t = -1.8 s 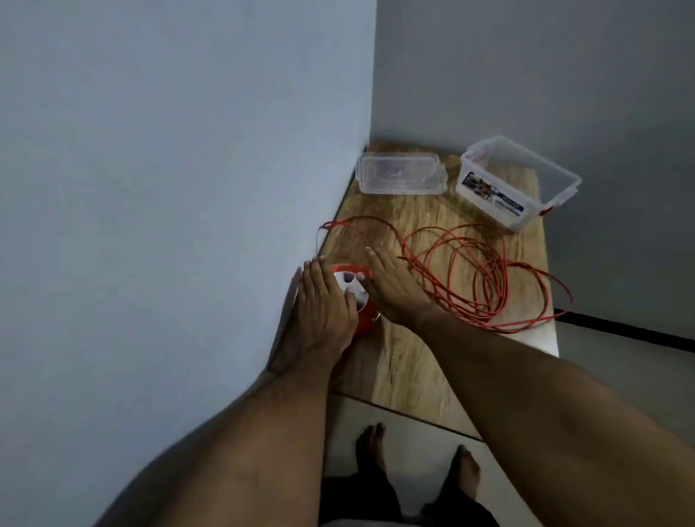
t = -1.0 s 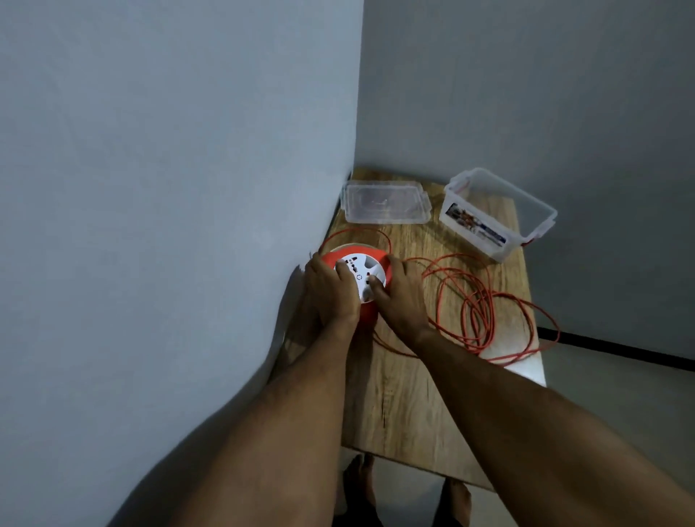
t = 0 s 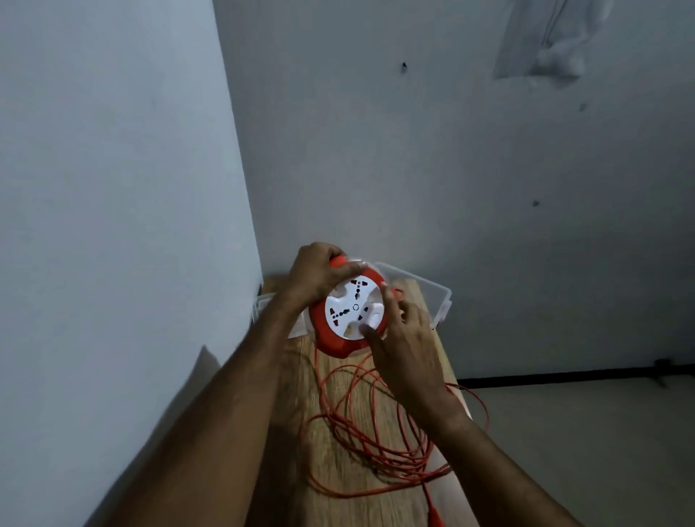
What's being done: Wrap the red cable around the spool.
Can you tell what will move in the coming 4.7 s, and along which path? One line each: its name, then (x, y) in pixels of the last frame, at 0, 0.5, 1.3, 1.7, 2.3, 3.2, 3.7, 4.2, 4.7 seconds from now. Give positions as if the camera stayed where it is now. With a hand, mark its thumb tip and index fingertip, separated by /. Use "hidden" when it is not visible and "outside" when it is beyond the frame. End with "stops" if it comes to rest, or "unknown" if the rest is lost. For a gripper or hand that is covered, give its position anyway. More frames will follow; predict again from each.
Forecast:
red and white extension cord spool: (354, 308) (364, 300) (374, 292) (377, 293) (383, 291) (387, 280) (382, 287) (378, 282) (375, 283)
red cable: (375, 432) (375, 432) (375, 426) (382, 422) (373, 425) (387, 422) (372, 424) (388, 422) (389, 419)
left hand: (363, 260)/(348, 261) (385, 258)/(372, 255) (385, 247)/(371, 253) (393, 250)/(380, 246) (395, 251)/(378, 251) (398, 235)/(384, 235) (393, 244)/(377, 245) (394, 239)/(380, 236) (392, 239)/(377, 237)
right hand: (362, 323)/(387, 283) (361, 312)/(367, 276) (378, 312)/(360, 285) (373, 317)/(367, 276) (384, 277)/(387, 293) (380, 296)/(383, 256) (381, 280)/(389, 281) (391, 309)/(361, 294) (385, 302)/(363, 271)

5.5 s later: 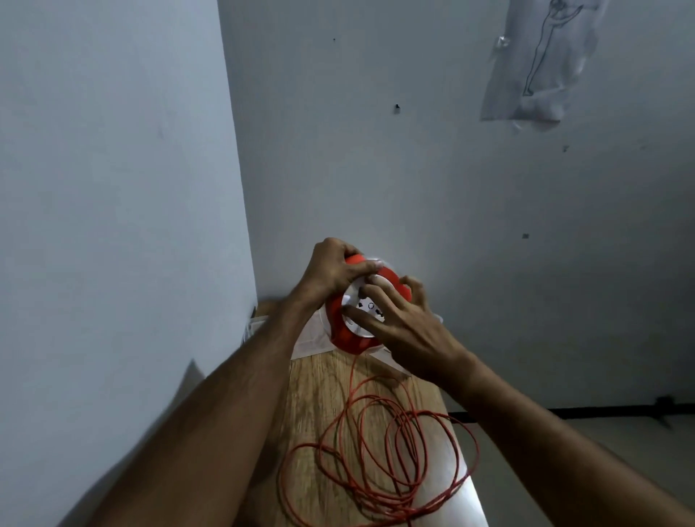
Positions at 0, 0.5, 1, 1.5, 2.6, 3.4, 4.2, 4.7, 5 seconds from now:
red and white extension cord spool: (367, 305) (364, 306) (372, 304) (368, 309) (372, 312) (362, 323) (357, 315) (355, 319) (354, 321)
red cable: (377, 454) (375, 453) (371, 455) (376, 457) (364, 462) (377, 456) (362, 464) (375, 460) (375, 459)
left hand: (382, 260)/(367, 260) (380, 264)/(365, 262) (390, 262)/(375, 262) (387, 267)/(373, 267) (389, 273)/(375, 269) (386, 282)/(374, 283) (370, 272)/(359, 270) (376, 275)/(365, 276) (376, 282)/(366, 279)
right hand: (386, 331)/(353, 301) (370, 333)/(359, 287) (359, 292)/(386, 283) (377, 326)/(364, 303) (372, 285)/(381, 306) (375, 345)/(349, 320) (352, 299)/(366, 298) (376, 338)/(341, 321) (369, 337)/(340, 316)

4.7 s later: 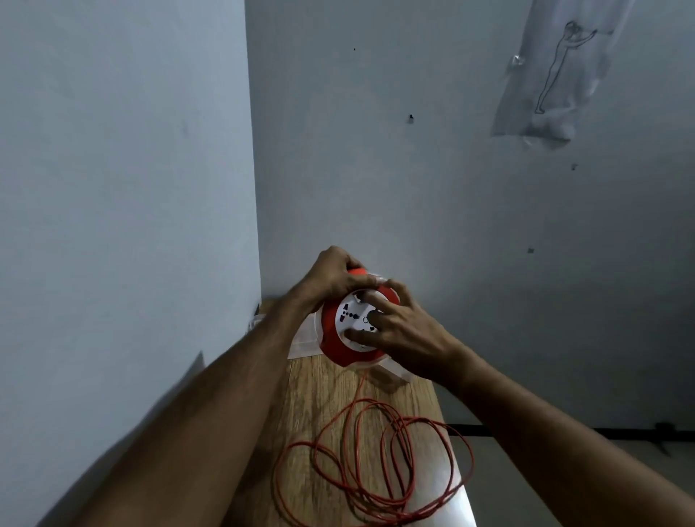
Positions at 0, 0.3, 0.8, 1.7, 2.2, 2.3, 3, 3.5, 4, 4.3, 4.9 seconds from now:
red and white extension cord spool: (359, 319) (358, 322) (370, 310) (362, 316) (366, 309) (370, 309) (362, 319) (362, 309) (366, 311) (357, 318) (355, 345)
red cable: (371, 459) (372, 458) (356, 465) (375, 459) (360, 465) (359, 468) (378, 461) (373, 461) (368, 474) (372, 468) (381, 472)
left hand: (382, 278)/(371, 278) (382, 285)/(372, 281) (387, 272)/(374, 265) (386, 278)/(376, 277) (380, 269)/(368, 266) (385, 271)/(371, 267) (382, 278)/(373, 278) (382, 272)/(369, 265) (381, 275)/(368, 267) (369, 277)/(360, 278) (379, 308)/(370, 308)
right hand: (379, 340)/(346, 321) (371, 338)/(345, 316) (365, 291)/(387, 306) (374, 332)/(353, 317) (352, 295)/(384, 289) (364, 290)/(387, 304) (376, 342)/(349, 318) (346, 319)/(361, 288) (364, 290)/(381, 315) (360, 310)/(366, 311) (360, 373)/(347, 335)

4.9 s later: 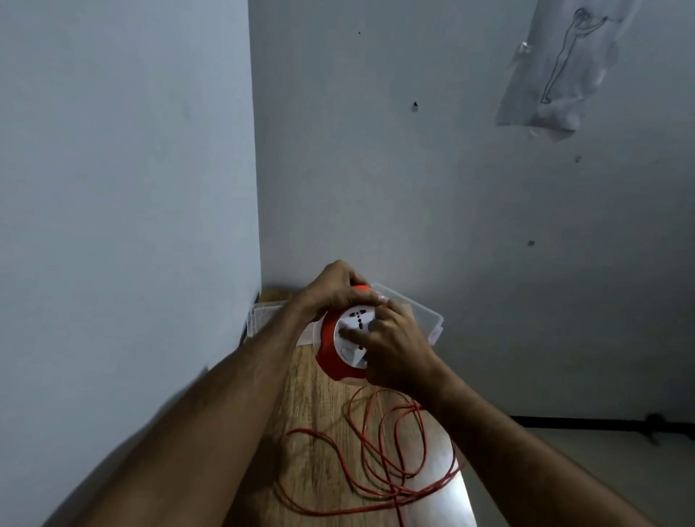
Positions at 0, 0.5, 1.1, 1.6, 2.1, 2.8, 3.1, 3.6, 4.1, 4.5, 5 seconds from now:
red and white extension cord spool: (355, 332) (359, 327) (350, 322) (347, 321) (354, 318) (359, 315) (354, 312) (351, 320) (358, 308) (360, 310) (348, 315)
red cable: (380, 456) (373, 465) (374, 465) (382, 453) (381, 452) (372, 467) (375, 464) (384, 458) (378, 464) (371, 475) (383, 457)
left hand: (380, 296)/(371, 296) (381, 294)/(371, 289) (372, 286)/(364, 287) (380, 284)/(373, 279) (386, 286)/(372, 281) (391, 284)/(377, 276) (379, 278)/(365, 275) (382, 282)/(373, 278) (385, 272)/(373, 268) (381, 278)/(367, 269) (377, 278)/(365, 273)
right hand: (360, 361)/(348, 323) (350, 308)/(373, 324) (346, 347)/(340, 328) (365, 346)/(343, 322) (361, 352)/(345, 315) (361, 296)/(378, 317) (350, 310)/(355, 303) (363, 349)/(341, 318) (342, 305)/(368, 286) (355, 300)/(375, 311) (361, 348)/(338, 320)

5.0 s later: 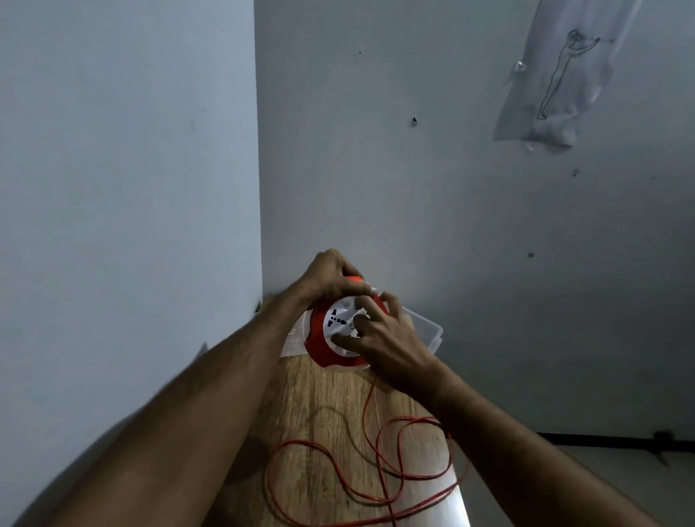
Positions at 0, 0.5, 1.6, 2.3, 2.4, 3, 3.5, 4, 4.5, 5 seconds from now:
red and white extension cord spool: (346, 324) (343, 328) (359, 320) (351, 323) (349, 322) (355, 314) (365, 320) (356, 313) (348, 321) (349, 320)
red cable: (380, 467) (381, 464) (373, 450) (380, 449) (379, 449) (377, 457) (347, 482) (377, 463) (377, 461) (377, 457)
right hand: (359, 357)/(337, 329) (362, 349)/(338, 327) (354, 304)/(374, 319) (375, 350)/(345, 333) (374, 351)/(343, 332) (340, 325)/(354, 293) (368, 298)/(382, 328) (352, 353)/(342, 325) (365, 353)/(336, 321) (349, 346)/(345, 306)

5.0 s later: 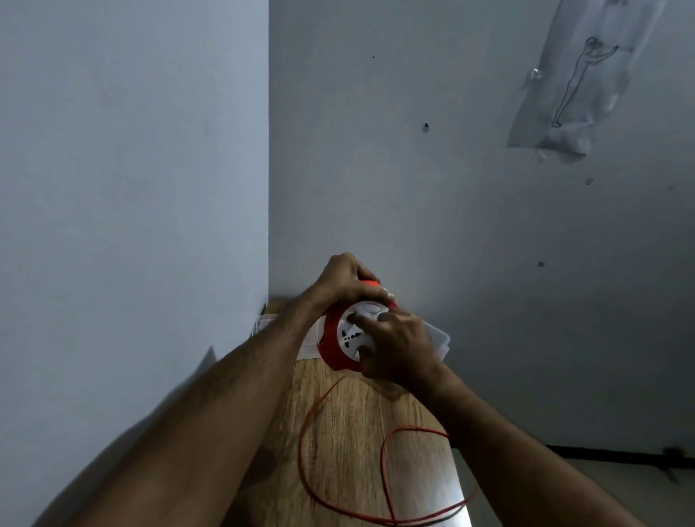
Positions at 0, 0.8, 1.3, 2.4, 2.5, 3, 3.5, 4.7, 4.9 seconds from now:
red and white extension cord spool: (357, 327) (369, 324) (370, 323) (361, 323) (363, 327) (374, 325) (359, 327) (377, 328) (377, 323)
red cable: (383, 469) (360, 485) (364, 487) (396, 448) (393, 471) (400, 501) (417, 458) (486, 401) (478, 391)
right hand: (357, 354)/(354, 313) (360, 310)/(388, 318) (373, 305)/(387, 310) (347, 319)/(372, 303) (349, 315)/(378, 308) (383, 308)/(393, 340) (365, 369)/(347, 322) (378, 306)/(369, 321) (375, 306)/(388, 334)

